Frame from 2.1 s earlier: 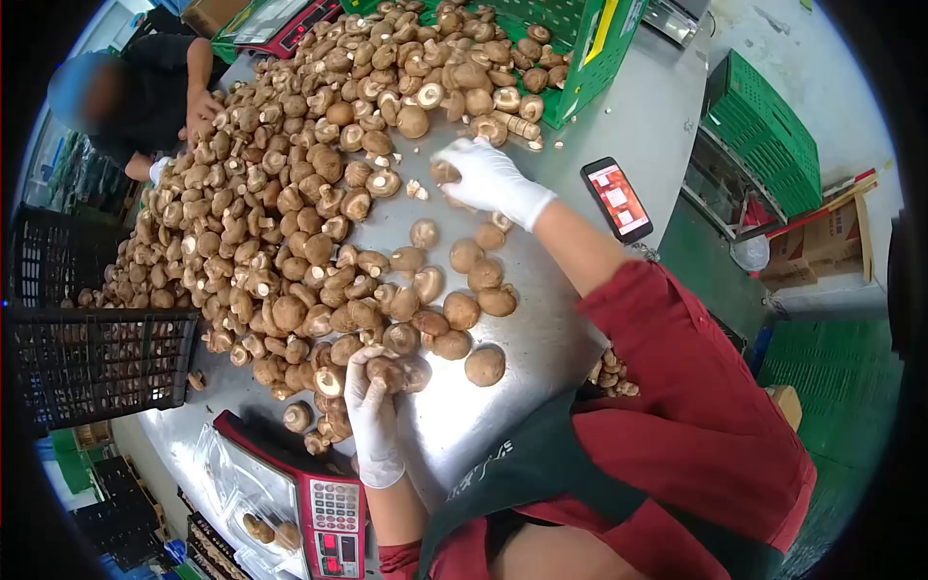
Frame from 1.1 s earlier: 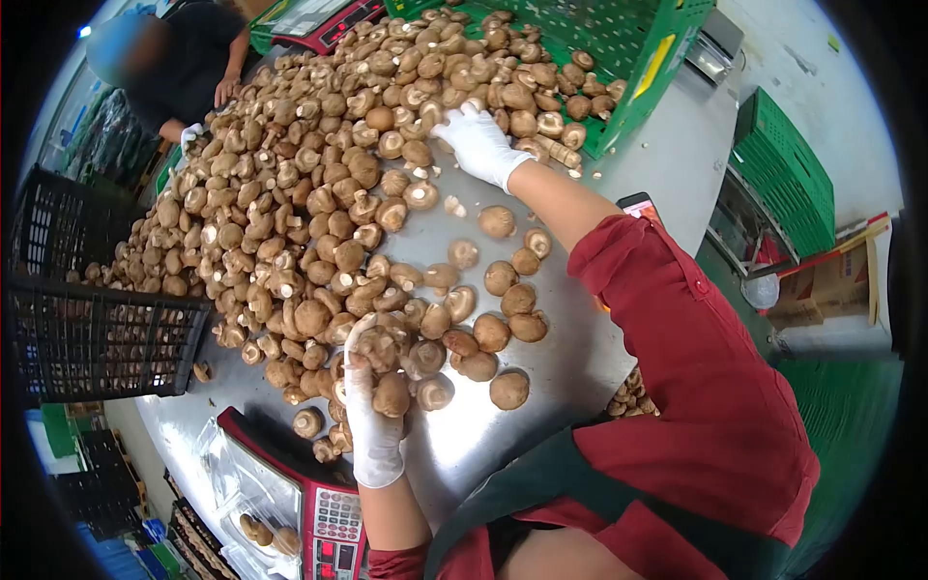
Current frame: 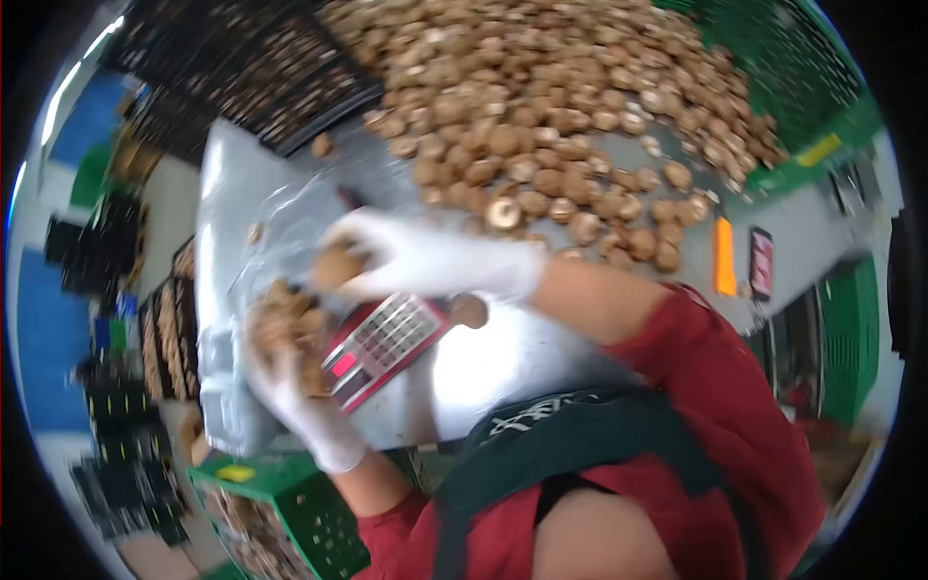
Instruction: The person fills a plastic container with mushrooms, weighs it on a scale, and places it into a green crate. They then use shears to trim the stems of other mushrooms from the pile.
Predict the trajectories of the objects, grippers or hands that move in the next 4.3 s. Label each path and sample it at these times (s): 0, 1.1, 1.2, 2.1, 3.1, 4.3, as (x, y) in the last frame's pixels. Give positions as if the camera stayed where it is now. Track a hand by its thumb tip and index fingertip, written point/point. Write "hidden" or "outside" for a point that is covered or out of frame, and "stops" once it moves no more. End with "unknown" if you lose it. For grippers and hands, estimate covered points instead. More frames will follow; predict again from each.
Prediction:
handful of mushrooms: hidden (577, 200) (584, 212) (565, 179) (484, 247) hidden
handful of mushrooms: hidden hidden hidden (586, 152) (557, 218) hidden
left hand: (288, 335)/(263, 302) (574, 210)/(591, 175) (579, 226)/(591, 187) (559, 189)/(560, 165) (451, 213)/(500, 206) (270, 293)/(247, 272)
right hand: (347, 297)/(324, 254) (657, 204)/(650, 174) (664, 208)/(656, 177) (589, 150)/(583, 141) (562, 204)/(525, 186) (475, 138)/(467, 111)

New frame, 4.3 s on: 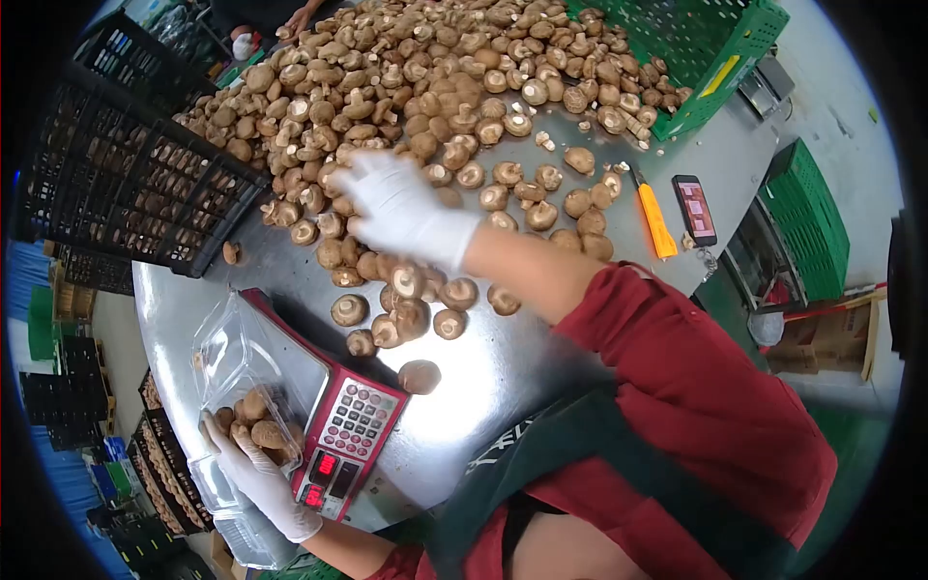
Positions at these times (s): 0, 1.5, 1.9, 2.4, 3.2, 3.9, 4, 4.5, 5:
handful of mushrooms: hidden hidden (449, 205) (424, 287) (420, 357) (240, 468) hidden hidden hidden
handful of mushrooms: hidden hidden hidden (537, 173) (473, 280) (263, 439) (259, 442) (328, 449) (395, 411)
left hand: (232, 430)/(205, 414) (459, 216)/(462, 196) (447, 217)/(447, 193) (405, 290)/(402, 248) (379, 350)/(404, 313) (251, 471)/(220, 452) (248, 477)/(218, 458) (240, 487)/(191, 460) (215, 476)/(189, 468)
right hand: (362, 213)/(345, 187) (699, 304)/(678, 280) (553, 205)/(531, 192) (537, 149)/(516, 159) (463, 249)/(429, 270) (281, 453)/(242, 422) (276, 449)/(236, 415) (281, 441)/(277, 433) (367, 388)/(364, 415)

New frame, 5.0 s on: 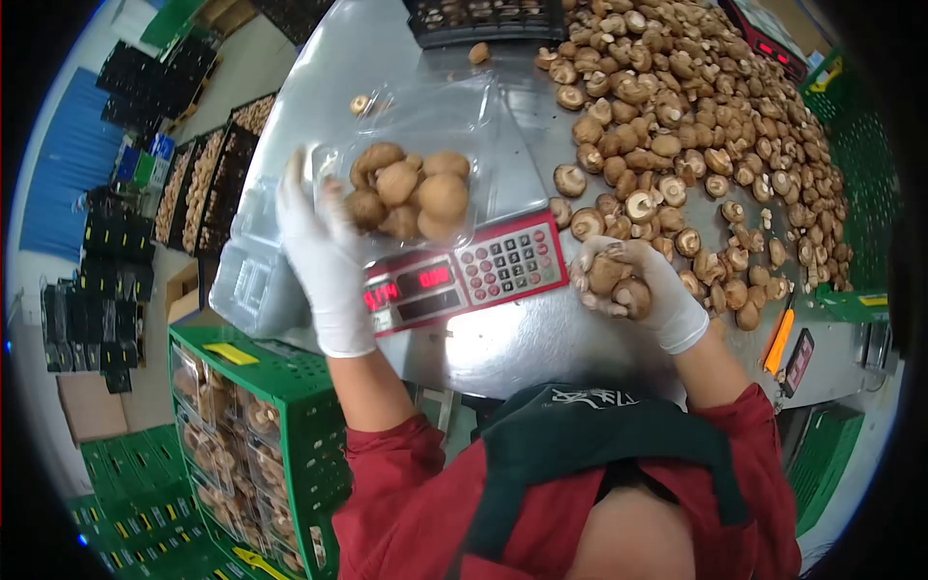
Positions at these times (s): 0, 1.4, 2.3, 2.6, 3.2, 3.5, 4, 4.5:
clear plastic clamshell container: (406, 186) (461, 191) (242, 525) (208, 555) (212, 522) (212, 522) hidden hidden
handful of mushrooms: (616, 283) (586, 217) (239, 487) (289, 377) (695, 255) (683, 260) (729, 401) (716, 395)
left hand: (336, 187)/(307, 157) (429, 284)/(386, 218) (228, 567)/(212, 531) outside/(214, 569) (169, 509)/(170, 523) (225, 525)/(218, 531) (268, 284)/(263, 277) (266, 289)/(260, 286)
right hand: (611, 244)/(581, 263) (557, 174)/(550, 199) (214, 477)/(239, 479) (239, 346)/(274, 353) (708, 231)/(688, 217) (695, 235)/(676, 228) (745, 377)/(727, 372) (728, 374)/(712, 374)

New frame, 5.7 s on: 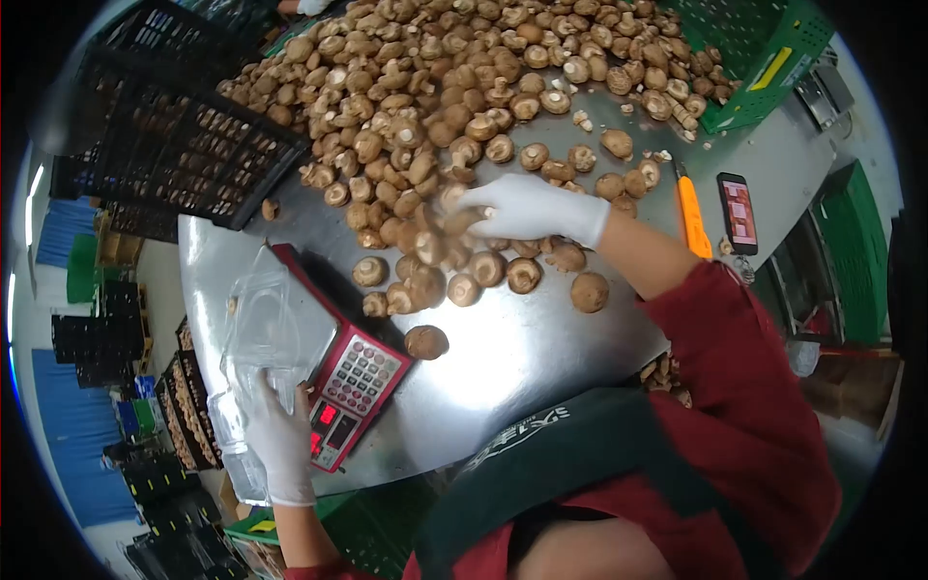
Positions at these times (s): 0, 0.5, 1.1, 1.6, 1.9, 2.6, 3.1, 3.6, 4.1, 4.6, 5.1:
handful of mushrooms: (467, 220) (552, 279) (487, 319) (289, 351) hidden hidden hidden hidden hidden hidden hidden
brown mushroom with pale underside: hidden (421, 277) (371, 345) (228, 432) (234, 411) hidden hidden hidden hidden hidden hidden
round brown mushroom: hidden hidden hidden hidden hidden hidden hidden hidden (588, 244) (661, 281) (660, 296)
left hand: (290, 388)/(263, 368) (429, 300)/(411, 261) (342, 352)/(370, 322) (235, 443)/(216, 415) (236, 422)/(217, 402) (399, 314)/(382, 280) (478, 276)/(490, 233) (463, 311)/(483, 276) (488, 318)/(489, 276) (547, 335)/(545, 293) (605, 295)/(594, 266)
right hand: (481, 230)/(464, 213) (551, 243)/(514, 252) (487, 287)/(460, 302) (250, 333)/(245, 337) (242, 396)/(237, 387) (497, 305)/(479, 280) (518, 330)/(499, 313) (582, 286)/(581, 258) (600, 242)/(590, 255) (652, 280)/(634, 271) (647, 292)/(637, 282)

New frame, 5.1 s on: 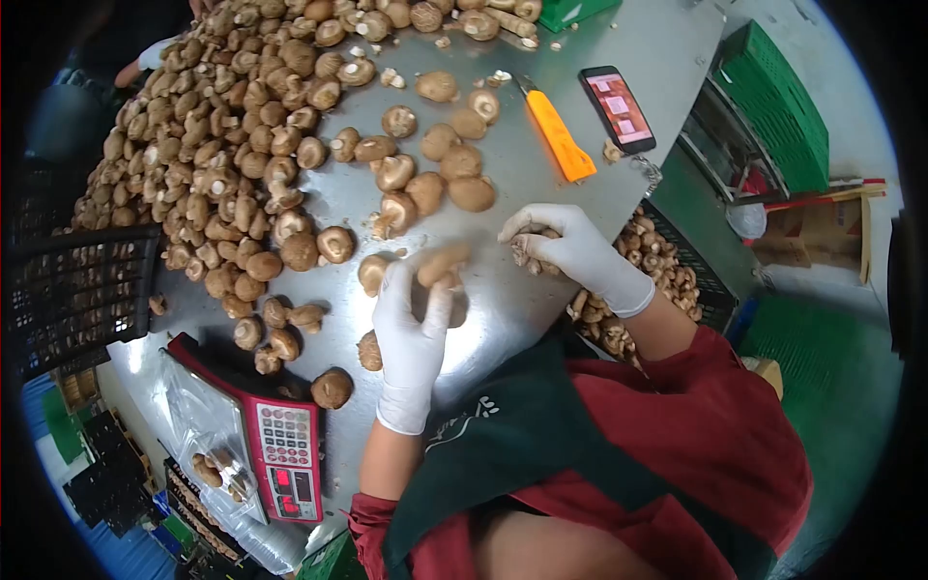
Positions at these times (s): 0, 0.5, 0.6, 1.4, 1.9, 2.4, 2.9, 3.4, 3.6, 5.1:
round brown mushroom: (535, 248) (498, 264) (505, 265) (534, 168) (501, 162) (496, 265) (215, 484) hidden hidden hidden
large brown mushroom: (442, 265) (442, 270) (458, 274) (446, 208) hidden hidden hidden hidden hidden hidden
small brown mushroom: hidden hidden hidden hidden (359, 185) (380, 257) (208, 543) hidden hidden hidden
left hand: (457, 280)/(434, 250) (413, 272)/(432, 246) (441, 274)/(449, 246) (457, 245)/(427, 178) (376, 179)/(377, 157) (400, 258)/(401, 214) (198, 525)/(188, 519) (190, 515)/(176, 499) (194, 495)/(179, 484) (421, 245)/(412, 221)
right hand: (517, 250)/(501, 242) (458, 291)/(437, 243) (467, 292)/(444, 239) (522, 171)/(504, 146) (476, 181)/(476, 134) (484, 191)/(427, 262) (185, 501)/(210, 496) (208, 490)/(188, 471) (202, 489)/(186, 476) (446, 79)/(433, 56)

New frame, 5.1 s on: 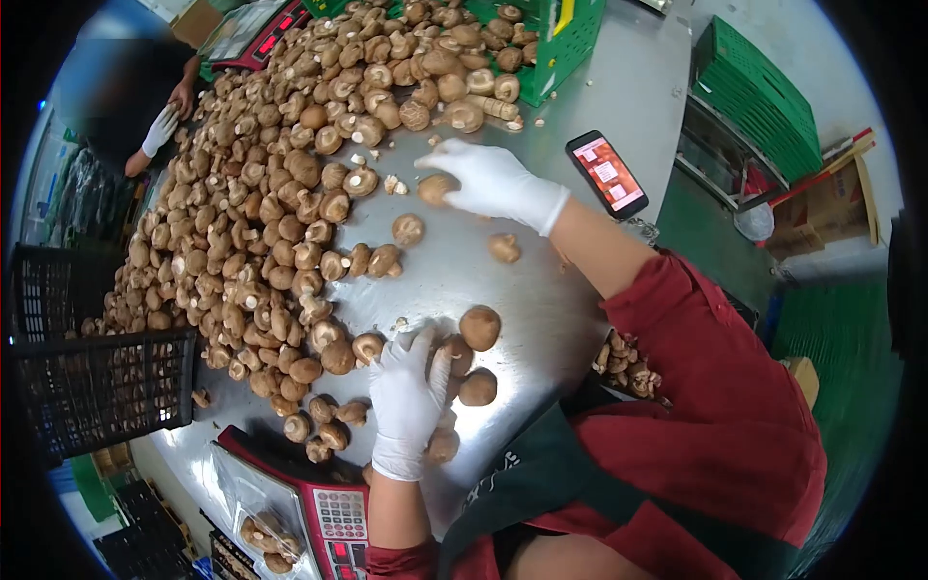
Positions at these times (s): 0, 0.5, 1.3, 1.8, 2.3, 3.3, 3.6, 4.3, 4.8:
handful of mushrooms: (438, 188) (446, 237) (402, 274) (377, 296) (351, 362) (314, 474) (254, 521) (314, 449) hidden
round brown mushroom: hidden hidden hidden (407, 347) (404, 432) (331, 526) outside (277, 558) (277, 558)
left hand: (445, 350)/(434, 329) (402, 281)/(395, 247) (402, 372)/(373, 343) (412, 377)/(372, 342) (413, 444)/(380, 421) (313, 560)/(304, 511) outside outside/(233, 579) outside
right hand: (443, 188)/(427, 165) (451, 263)/(413, 205) (400, 263)/(377, 249) (358, 288)/(358, 297) (359, 361)/(337, 350) (279, 452)/(290, 476) (225, 522)/(237, 517) (322, 466)/(294, 440) (649, 334)/(615, 314)

